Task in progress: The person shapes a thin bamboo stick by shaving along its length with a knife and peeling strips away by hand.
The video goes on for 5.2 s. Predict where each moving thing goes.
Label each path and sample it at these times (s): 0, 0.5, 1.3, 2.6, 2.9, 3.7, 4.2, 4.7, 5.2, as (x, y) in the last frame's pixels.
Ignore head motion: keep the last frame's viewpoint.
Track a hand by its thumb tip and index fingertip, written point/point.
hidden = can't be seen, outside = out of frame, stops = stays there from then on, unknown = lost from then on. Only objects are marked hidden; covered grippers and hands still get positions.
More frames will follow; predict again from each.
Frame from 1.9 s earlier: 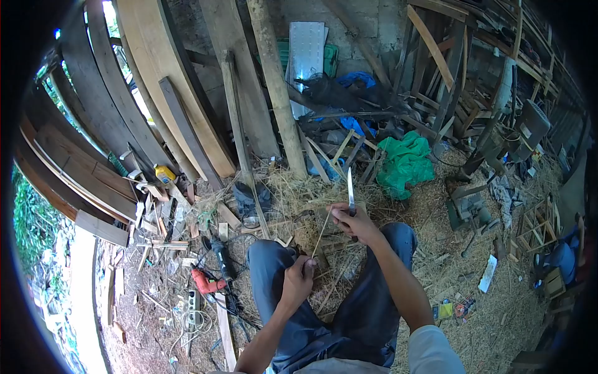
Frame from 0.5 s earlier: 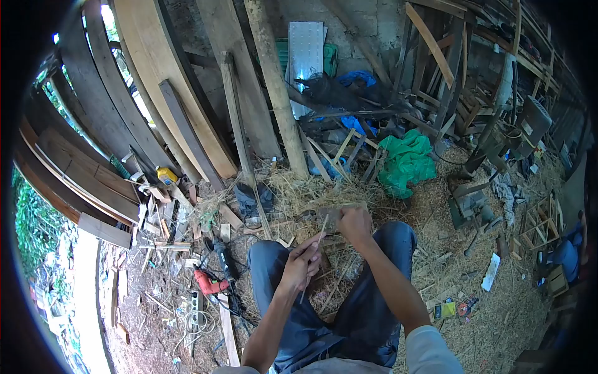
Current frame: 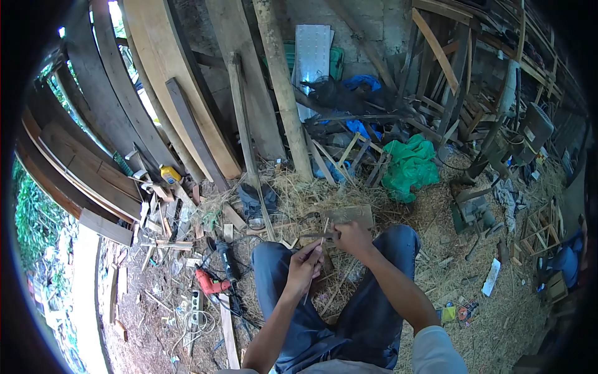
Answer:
knife with dark handle: (326, 235) (351, 203) (338, 223) (348, 215) (330, 236) (353, 206) (352, 205) (339, 224) (339, 220)
thin bamboo stick: (319, 251) (325, 247) (325, 242) (332, 241) (326, 245) (317, 220) (296, 212) (334, 219) (328, 217)
left hand: (319, 248)/(323, 241) (323, 250)/(330, 242) (325, 244)/(330, 237) (329, 247)/(334, 242) (325, 248)/(330, 243) (318, 219)/(324, 217) (293, 206)/(298, 205) (331, 224)/(334, 225) (325, 222)/(328, 223)
right hand: (334, 232)/(337, 232) (353, 211)/(355, 213) (343, 227)/(348, 226) (355, 217)/(361, 219) (342, 231)/(344, 228) (356, 212)/(362, 215) (354, 212)/(359, 216) (344, 228)/(348, 226) (348, 222)/(351, 220)

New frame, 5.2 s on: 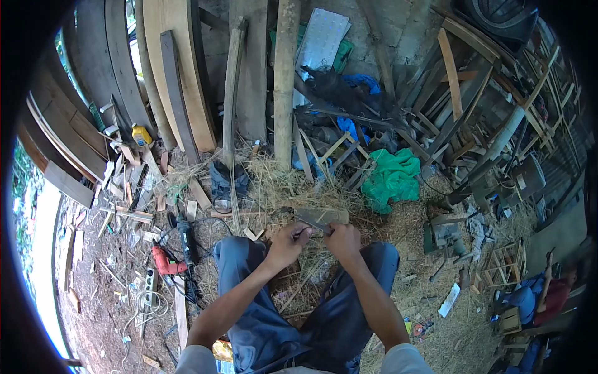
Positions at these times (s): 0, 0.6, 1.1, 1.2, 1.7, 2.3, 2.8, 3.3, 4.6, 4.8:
knife with dark handle: (320, 226) (318, 230) (342, 223) (323, 231) (357, 213) (319, 230) (344, 216) (325, 228) (347, 215) (340, 209)
thin bamboo stick: (314, 224) (321, 228) (320, 227) (320, 230) (317, 227) (318, 227) (320, 221) (327, 223) (324, 207) (314, 200)
left hand: (309, 230)/(312, 231) (315, 235)/(318, 230) (316, 233)/(320, 233) (314, 236)/(317, 235) (311, 234)/(315, 235) (313, 230)/(315, 233) (317, 225)/(321, 230) (322, 230)/(324, 233) (321, 216)/(323, 221) (318, 207)/(317, 205)
right hand: (330, 230)/(333, 228) (325, 236)/(326, 230) (342, 224)/(344, 226) (331, 233)/(331, 234) (356, 215)/(359, 217) (326, 232)/(330, 232) (341, 222)/(343, 225) (337, 228)/(337, 230) (341, 216)/(343, 224) (327, 216)/(325, 220)

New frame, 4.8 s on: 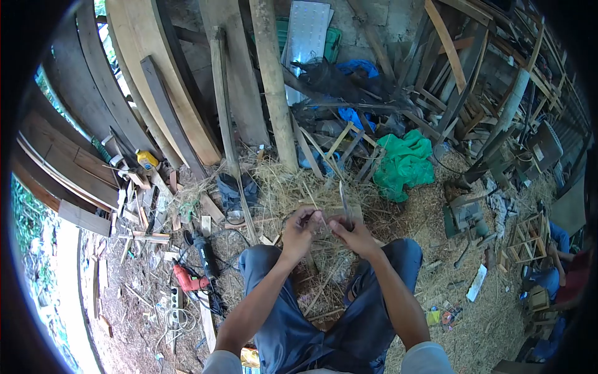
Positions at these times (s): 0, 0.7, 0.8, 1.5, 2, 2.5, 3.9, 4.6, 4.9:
knife with dark handle: (347, 210) (340, 213) (335, 216) (328, 219) (332, 220) (333, 224) (326, 210) (328, 215) (327, 216)
thin bamboo stick: (316, 206) (319, 188) (322, 189) (324, 203) stops
left hand: (320, 213)/(320, 211) (313, 191)/(311, 189) (315, 192)/(313, 192) (318, 194)/(316, 195) stops
right hand: (333, 220)/(332, 224) (340, 220)/(342, 222) (335, 222)/(337, 223) (326, 223)/(330, 224) (330, 226)/(332, 226) (330, 234)/(335, 229) (324, 221)/(329, 220) (327, 228)/(331, 226) (329, 229)/(332, 226)

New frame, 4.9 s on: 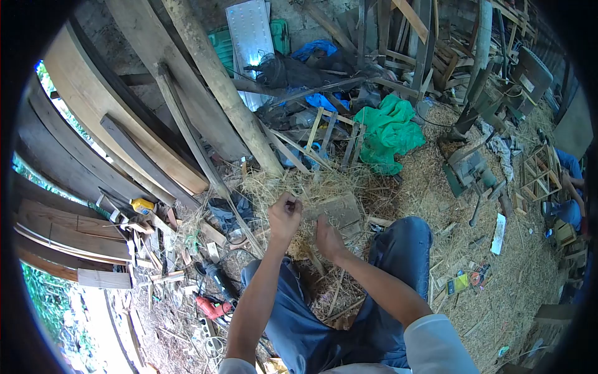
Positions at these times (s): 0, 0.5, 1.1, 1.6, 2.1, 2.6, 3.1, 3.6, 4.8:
knife with dark handle: (315, 216) (325, 227) (314, 216) (317, 217) (321, 221) (322, 228) (317, 216) (327, 230) (332, 207)
thin bamboo stick: (307, 208) (310, 211) (308, 208) (310, 208) (310, 209) (310, 210) (310, 210) (312, 209) (282, 216)
left hand: (297, 201)/(293, 203) (297, 200)/(295, 203) (298, 199)/(297, 199) (303, 199)/(300, 200) (300, 200)/(297, 202) (299, 199)/(296, 202) (302, 200)/(298, 202) (301, 199)/(298, 202) (236, 211)/(242, 210)
right hand: (321, 229)/(324, 224) (331, 239)/(332, 231) (316, 231)/(321, 228) (318, 227)/(321, 225) (324, 234)/(327, 229) (324, 239)/(326, 232) (320, 229)/(322, 224) (327, 243)/(328, 238) (329, 216)/(326, 224)

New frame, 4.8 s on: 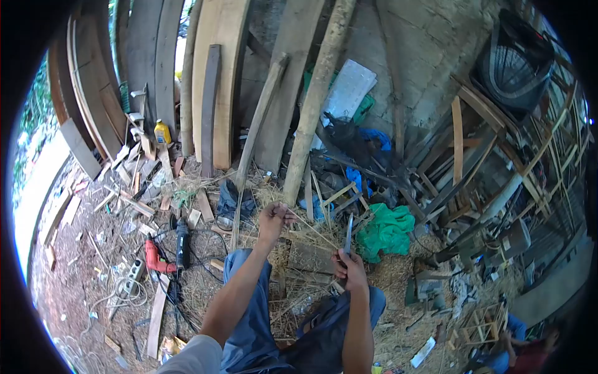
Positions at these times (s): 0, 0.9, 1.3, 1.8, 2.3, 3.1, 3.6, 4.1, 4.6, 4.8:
knife with dark handle: (348, 245) (302, 257) (289, 261) (288, 267) (334, 240) (321, 257) (311, 263) (286, 277) (295, 270) (294, 270)
thin bamboo stick: (313, 230) (294, 231) (304, 241) (309, 248) (307, 258) (294, 239) (293, 239) (304, 256) stops
left hand: (284, 204)/(286, 207) (284, 255)/(286, 252) (288, 266)/(292, 265) (290, 276)/(293, 275) (286, 280)/(291, 280) (277, 265)/(283, 265) (277, 266)/(282, 266) (280, 281)/(283, 281) stops
right hand: (343, 249)/(336, 253) (304, 258)/(302, 250) (301, 265)/(301, 258) (298, 272)/(298, 265) (335, 242)/(337, 237) (322, 250)/(315, 247) (310, 258)/(303, 250) (288, 275)/(285, 275) (298, 269)/(295, 268) (296, 266)/(292, 265)

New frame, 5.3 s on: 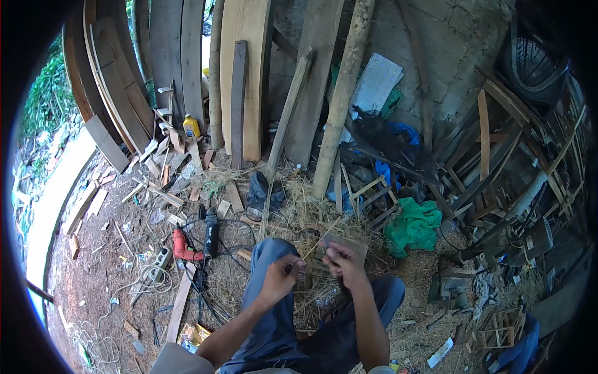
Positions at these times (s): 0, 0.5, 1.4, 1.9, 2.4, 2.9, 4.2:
knife with dark handle: (332, 259) (319, 259) (375, 240) (339, 255) (345, 258) (324, 258) (345, 253)
thin bamboo stick: (320, 239) (328, 239) (318, 252) (322, 254) (323, 246) (325, 245) (323, 260)
left hand: (300, 264)/(302, 264) (303, 265)/(304, 263) (292, 275)/(292, 274) (299, 271)/(301, 267) (298, 268)/(299, 266) (301, 267)/(303, 266) (307, 276)/(310, 279)
right hand: (331, 249)/(325, 245) (319, 256)/(314, 251) (370, 232)/(368, 231) (336, 248)/(330, 247) (346, 244)/(338, 245) (321, 254)/(315, 252) (340, 244)/(337, 246)

